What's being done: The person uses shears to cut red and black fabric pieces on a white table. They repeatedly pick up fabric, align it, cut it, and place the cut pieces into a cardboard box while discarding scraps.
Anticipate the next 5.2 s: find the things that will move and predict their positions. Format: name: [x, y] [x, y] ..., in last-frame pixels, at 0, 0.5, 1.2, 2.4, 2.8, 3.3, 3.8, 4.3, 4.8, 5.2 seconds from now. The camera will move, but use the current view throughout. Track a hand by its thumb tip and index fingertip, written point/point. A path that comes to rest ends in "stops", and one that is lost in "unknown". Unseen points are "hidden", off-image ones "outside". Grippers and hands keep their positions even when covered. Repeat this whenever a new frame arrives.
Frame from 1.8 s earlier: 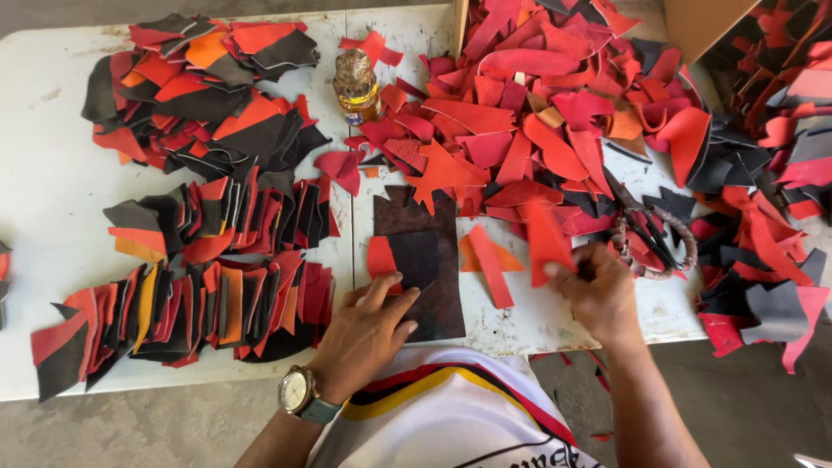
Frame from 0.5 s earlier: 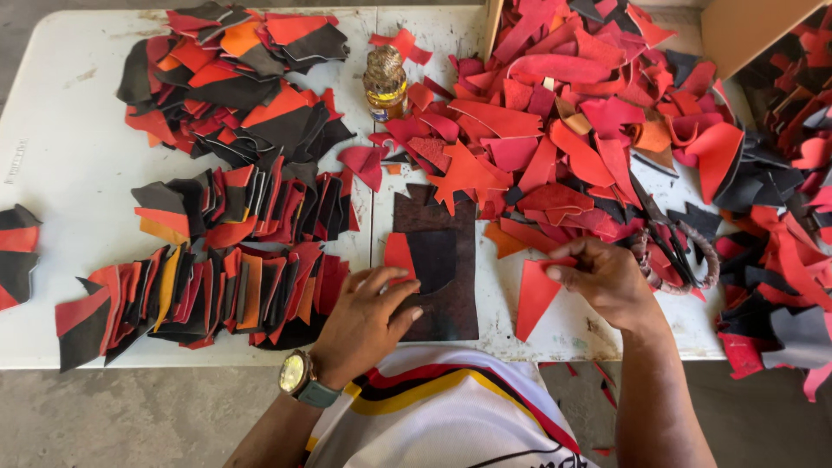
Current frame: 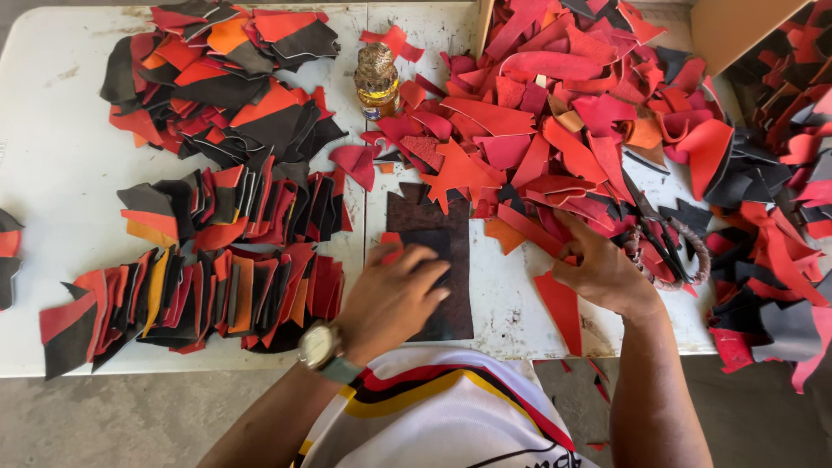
narrow red fabric strip: [530, 230] [536, 225] hidden [516, 246] stops
orange fabric piece: [503, 234] [489, 218] [481, 250] hidden [563, 201] stops
long crimson fabric piece: hidden hidden hidden hidden hidden [431, 118] [458, 101] [414, 97] [377, 92] [346, 99]
bunch of red fabric scraps: [514, 137] [514, 137] [514, 137] [514, 137] [540, 94] [566, 127] [572, 128] [518, 112] [529, 111] [536, 89]
red star-shaped fabric scrap: [458, 173] [458, 173] [458, 173] [458, 156] hidden hidden hidden hidden hidden hidden
left hand: [448, 295]/[446, 269] [467, 200]/[480, 169] [446, 243]/[450, 215] [442, 168]/[446, 121] [460, 125]/[456, 100] [405, 156]/[427, 138] [432, 109]/[438, 103] [413, 94]/[414, 87] [352, 117]/[360, 115] [352, 154]/[344, 145]
right hand: [560, 270]/[555, 213] [550, 265]/[552, 217] [495, 257]/[507, 238] [478, 177]/[478, 133] [558, 132]/[561, 121] [596, 138]/[602, 142] [597, 145]/[620, 138] [486, 173]/[489, 121] [470, 157]/[485, 82] [525, 116]/[529, 69]

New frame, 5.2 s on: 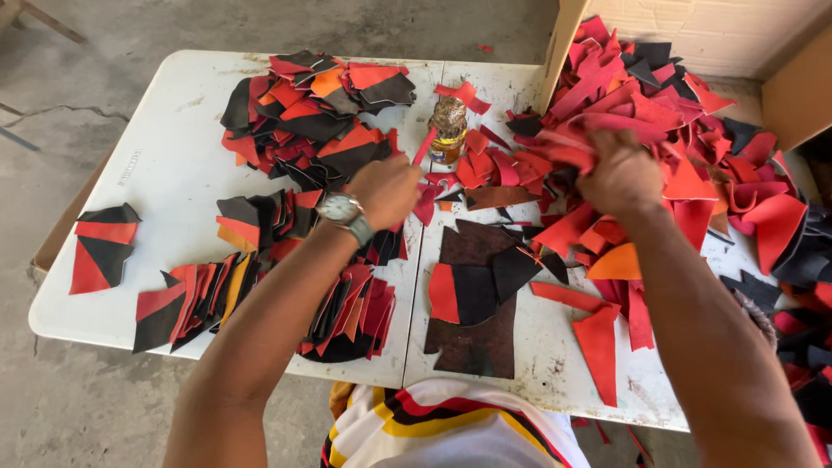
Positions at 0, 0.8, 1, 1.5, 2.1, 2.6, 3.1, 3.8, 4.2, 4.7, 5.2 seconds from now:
long crimson fabric piece: [424, 147] [478, 145] [507, 145] [483, 156] stops
bunch of red fabric scraps: [598, 149] [724, 136] [732, 133] [726, 136] [685, 177] [669, 179] stops
small red triangular fabric piece: hidden hidden [549, 189] [549, 189] [557, 186] [509, 204] [542, 278] [557, 294] [528, 297] [506, 305] [505, 297]
black triangular piece with red edge: [515, 270] [515, 270] [515, 270] [515, 270] [515, 270] [559, 195] [547, 198] stops
left hand: [417, 193]/[410, 184] [450, 184]/[460, 156] [491, 161]/[502, 130] [538, 232]/[528, 228] [544, 197]/[534, 188] [484, 193]/[496, 184] [501, 260]/[510, 235] [463, 302]/[479, 276] [465, 304]/[480, 286] stops
right hand: [585, 173]/[593, 131] [713, 145]/[716, 121] [734, 142]/[725, 123] [745, 153]/[727, 133] [643, 237]/[652, 216] [563, 228]/[585, 162] [548, 296]/[563, 260] [560, 298]/[568, 290] [539, 302]/[549, 301] [523, 332]/[537, 307] [515, 327]/[534, 305]

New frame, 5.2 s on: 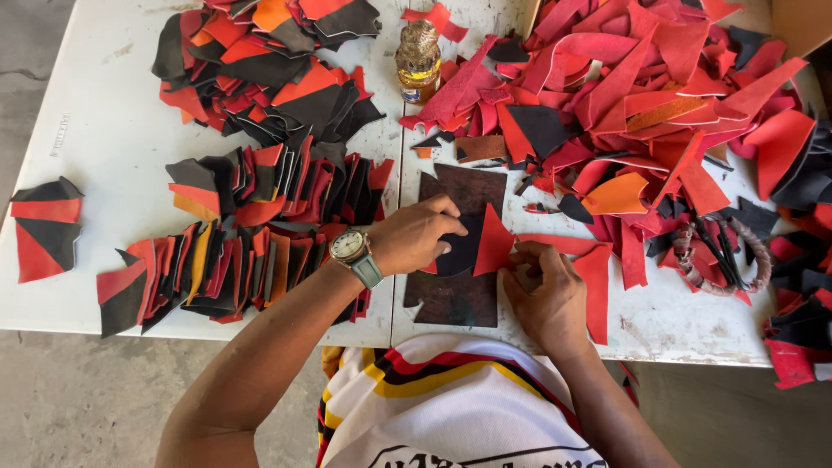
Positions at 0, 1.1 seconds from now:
right hand: [504, 273]/[522, 249] [514, 268]/[534, 234]

